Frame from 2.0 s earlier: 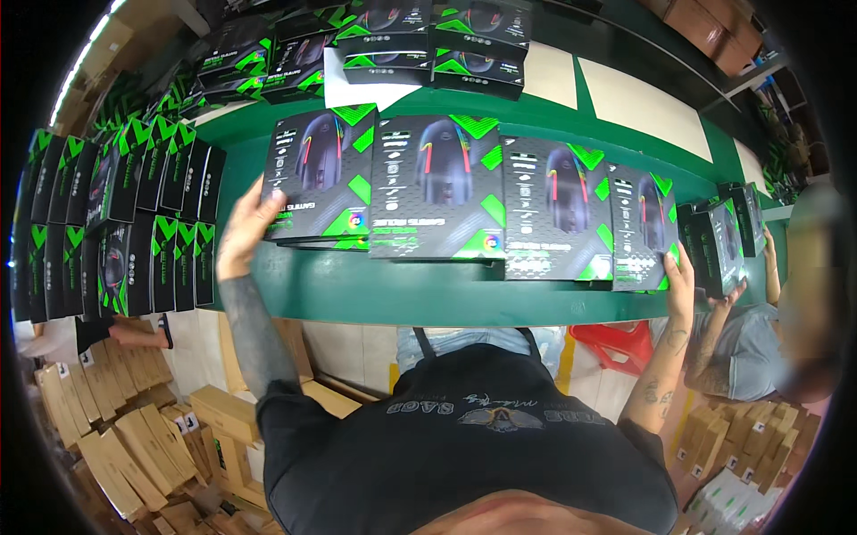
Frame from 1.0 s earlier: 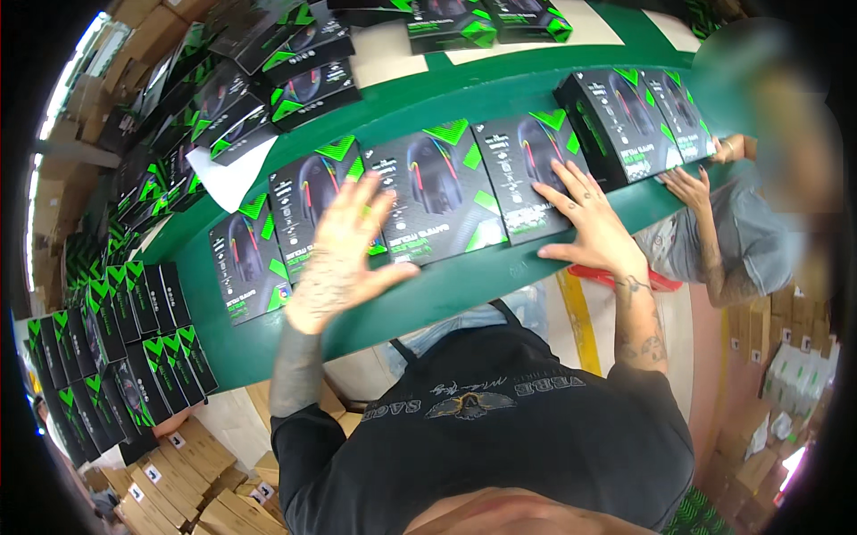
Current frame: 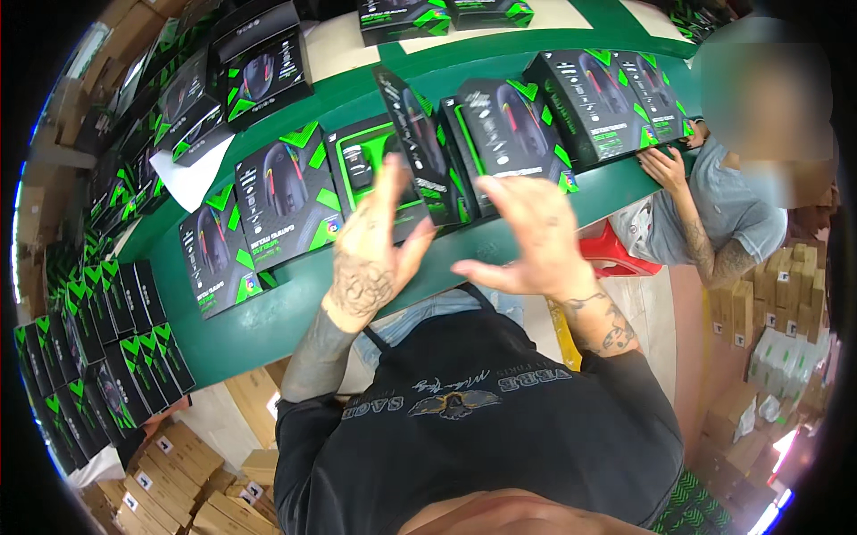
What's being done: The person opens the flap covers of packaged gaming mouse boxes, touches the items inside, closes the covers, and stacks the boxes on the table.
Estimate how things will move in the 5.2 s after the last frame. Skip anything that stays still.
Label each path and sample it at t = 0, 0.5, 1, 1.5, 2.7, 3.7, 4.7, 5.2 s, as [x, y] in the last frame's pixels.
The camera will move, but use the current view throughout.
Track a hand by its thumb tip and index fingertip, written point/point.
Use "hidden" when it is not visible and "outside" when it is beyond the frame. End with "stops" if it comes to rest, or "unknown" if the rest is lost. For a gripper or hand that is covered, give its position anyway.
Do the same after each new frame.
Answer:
black and green gaming mouse box: [220, 251] [220, 251] [220, 251] [231, 248] [219, 256] [213, 243] [195, 249] [138, 133]
black and green gaming mouse box: [288, 195] [295, 192] [262, 206] [285, 188] hidden hidden [263, 193] [235, 29]
black and green gaming mouse box: [386, 167] [405, 175] [383, 195] [383, 195] [383, 195] [383, 195] [406, 177] [361, 15]
black and green gaming mouse box: [512, 140] [512, 143] [512, 143] [512, 143] [512, 143] [512, 143] [501, 134] outside
left hand: [425, 225]/[402, 167] [321, 258]/[304, 194] [308, 223]/[310, 207] [250, 282]/[197, 281] [318, 221]/[295, 172] [302, 214]/[282, 162] [197, 288]/[191, 265] [118, 166]/[119, 157]
right hand: [481, 230]/[509, 162] [500, 154]/[516, 125] [341, 213]/[323, 146] [371, 157]/[380, 145] [477, 185]/[469, 148] [559, 135]/[586, 121] [544, 154]/[548, 121] outside

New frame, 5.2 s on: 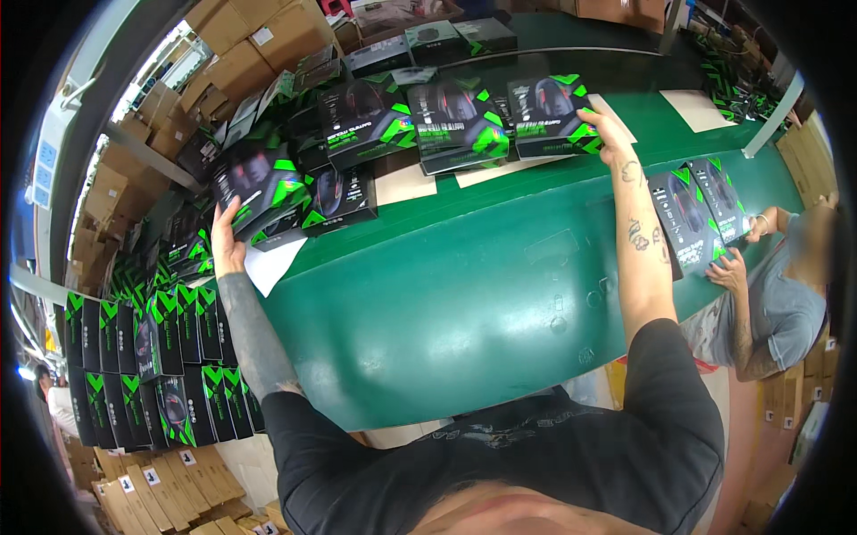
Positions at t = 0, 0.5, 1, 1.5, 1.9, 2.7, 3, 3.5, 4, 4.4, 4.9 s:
black and green gaming mouse box: [261, 187] [409, 119] [451, 118] [165, 486] [161, 474] [149, 464] [149, 464] hidden hidden hidden hidden
black and green gaming mouse box: [364, 118] [368, 129] [372, 141] stops
black and green gaming mouse box: [552, 111] [531, 112] [441, 172] [326, 266] [133, 296] [125, 306] [118, 304] hidden hidden hidden hidden
black and green gaming mouse box: [686, 218] [686, 218] [686, 218] [686, 218] [686, 218] [686, 218] [686, 218] [686, 218] [590, 241] [398, 300] [462, 307]
black and green gaming mouse box: [720, 198] [720, 198] [720, 198] [720, 198] [720, 198] [720, 198] [720, 198] [720, 198] [656, 215] [525, 271] [536, 273]
black and green gaming mouse box: hidden hidden hidden hidden hidden [735, 291] [735, 291] [732, 196] [707, 193] [641, 247] [681, 252]
left hand: [228, 207]/[227, 198] [374, 138]/[376, 133] [421, 135]/[415, 128] [191, 414]/[190, 396] [172, 441]/[169, 442] [158, 400]/[140, 403] [156, 316]/[107, 332] [282, 298]/[231, 291] [544, 300]/[514, 260] [362, 345]/[367, 324] [524, 345]/[503, 278]
right hand: [577, 108]/[573, 101] [490, 105]/[486, 101] [509, 112]/[492, 115] [329, 205]/[307, 216] [128, 242]/[139, 246] [125, 248]/[145, 236] [389, 316]/[356, 288] [735, 216]/[745, 211] [715, 195]/[708, 199] [646, 263]/[642, 243] [670, 245]/[667, 222]

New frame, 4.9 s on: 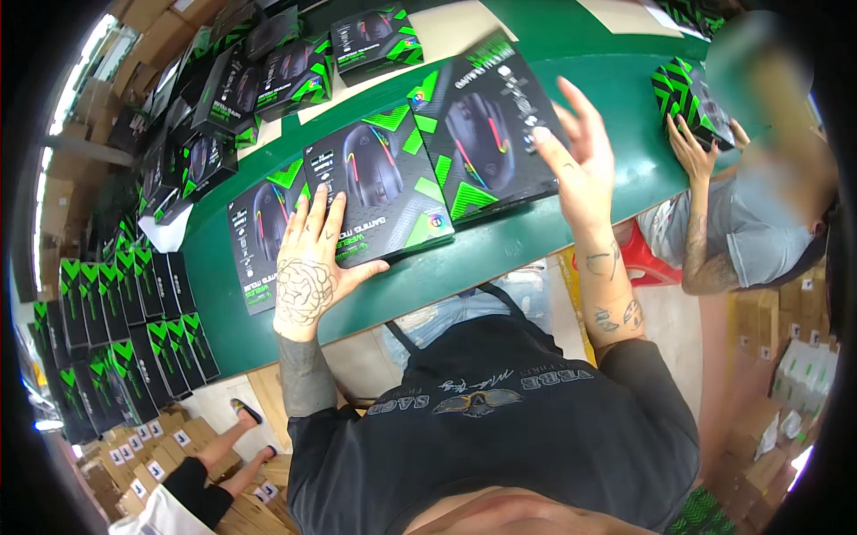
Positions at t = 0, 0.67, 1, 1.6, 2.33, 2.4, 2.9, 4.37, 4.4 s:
black and green gaming mouse box: [265, 241] [265, 241] [265, 241] [265, 241] [292, 235] [283, 234] [275, 246] [306, 235] [306, 236]
black and green gaming mouse box: [379, 185] [346, 171] [382, 165] [390, 180] [405, 173] stops
black and green gaming mouse box: [485, 131] [504, 151] [527, 140] [574, 145] [452, 108] [455, 107] [487, 83] [505, 117] [518, 119]
left hand: [379, 262]/[339, 196] [362, 254]/[272, 215] [437, 246]/[394, 180] [506, 208]/[525, 139] [329, 296]/[246, 266] [327, 293]/[237, 265] [411, 237]/[394, 188] [283, 295]/[262, 250] [278, 297]/[260, 252]
right hand: [532, 131]/[533, 105] [481, 313]/[474, 278] [543, 201]/[548, 161] [542, 170]/[552, 136] [472, 215]/[492, 160] [474, 204]/[494, 158] [504, 173]/[505, 145] [520, 243]/[514, 165] [529, 249]/[520, 174]

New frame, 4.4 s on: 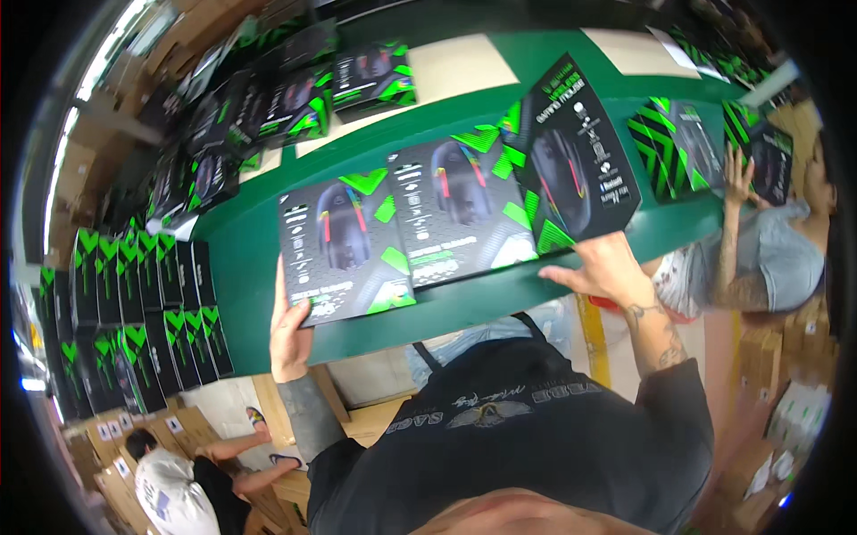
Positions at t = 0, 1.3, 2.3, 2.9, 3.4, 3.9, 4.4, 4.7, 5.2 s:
black and green gaming mouse box: [345, 247] [189, 352] [117, 379] hidden hidden hidden hidden hidden hidden
black and green gaming mouse box: [573, 167] [543, 77] [80, 269] hidden hidden hidden hidden hidden hidden
black and green gaming mouse box: hidden [347, 230] [347, 230] [347, 230] [347, 230] [347, 230] [347, 230] [347, 230] [367, 230]
black and green gaming mouse box: hidden [449, 204] [449, 204] [449, 204] [449, 204] [421, 175] [457, 195] [451, 192] [461, 193]
black and green gaming mouse box: hidden [562, 181] hidden [537, 164] [535, 162] [546, 185] [578, 159] [581, 210] [558, 168]
left hand: [309, 303]/[292, 255] [212, 399]/[185, 377] [145, 374]/[126, 410] [379, 296]/[343, 242] [421, 269]/[388, 202] [429, 235]/[374, 193] [543, 233]/[538, 169] [554, 234]/[546, 169] [380, 292]/[318, 237]
right hand: [558, 286]/[558, 214] [602, 92]/[587, 67] [53, 222]/[71, 196] [566, 161]/[587, 132] [554, 173]/[555, 143] [530, 325]/[526, 282] [603, 221]/[638, 181] [582, 222]/[610, 180] [587, 188]/[604, 162]

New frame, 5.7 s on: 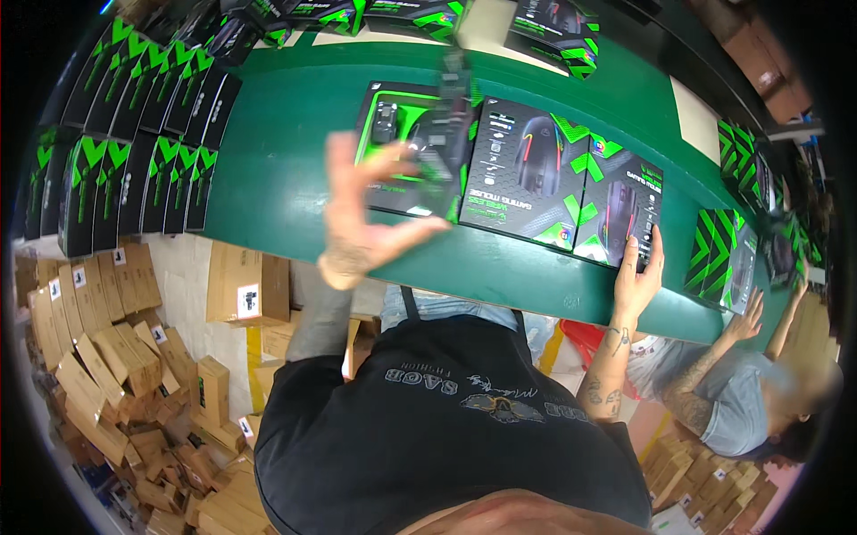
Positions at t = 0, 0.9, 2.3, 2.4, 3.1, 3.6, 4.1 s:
black and green gaming mouse box: [408, 150] [382, 140] hidden hidden hidden hidden hidden
black and green gaming mouse box: [525, 171] [501, 159] hidden hidden hidden hidden hidden
black and green gaming mouse box: [620, 205] [597, 190] hidden hidden hidden hidden hidden
black and green gaming mouse box: hidden [740, 263] [599, 192] [560, 180] [462, 169] [438, 181] [461, 198]
black and green gaming mouse box: hidden [711, 254] [589, 252] [624, 215] [584, 180] [585, 225] [599, 234]
left hand: [446, 237]/[388, 144] [348, 163]/[329, 127] [528, 206]/[514, 157] [519, 185]/[503, 140] [436, 241]/[409, 145] [373, 234]/[367, 203] [408, 266]/[396, 226]
right hand: [636, 237]/[657, 226] [623, 237]/[632, 216] [646, 255]/[650, 218] [624, 244]/[635, 209] [612, 211]/[625, 186] [523, 361]/[533, 323] [602, 314]/[648, 275]

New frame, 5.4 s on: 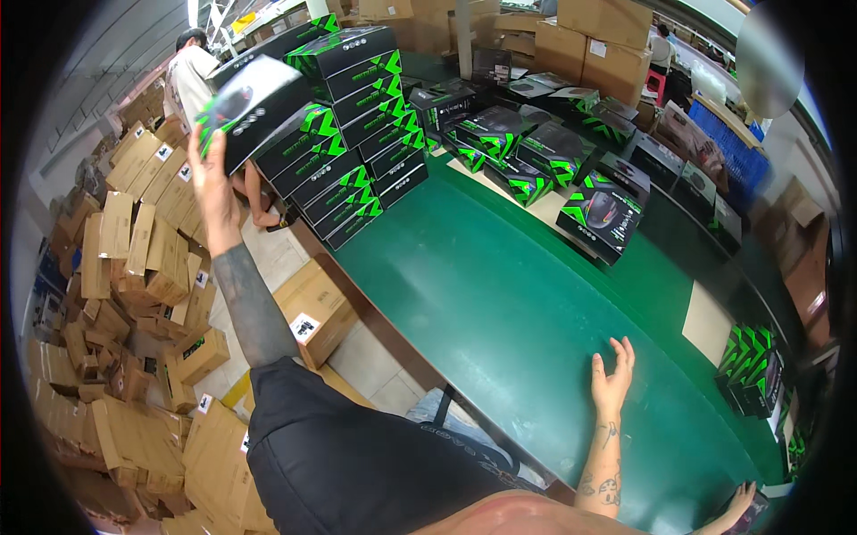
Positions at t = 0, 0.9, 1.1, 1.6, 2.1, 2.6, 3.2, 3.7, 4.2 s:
left hand: [221, 134]/[204, 124] [547, 322]/[571, 282] [601, 358]/[617, 328] [603, 361]/[610, 347] [609, 378]/[616, 358] [607, 379]/[613, 361] [615, 383]/[622, 367] [620, 390]/[627, 370] [623, 394]/[633, 374]
right hand: [599, 358]/[613, 342] [599, 338]/[602, 333] [607, 323]/[616, 320] [608, 342]/[608, 337] [613, 351]/[614, 347] [616, 353]/[615, 350] [624, 359]/[623, 357] [629, 364]/[630, 358] [634, 369]/[633, 362]

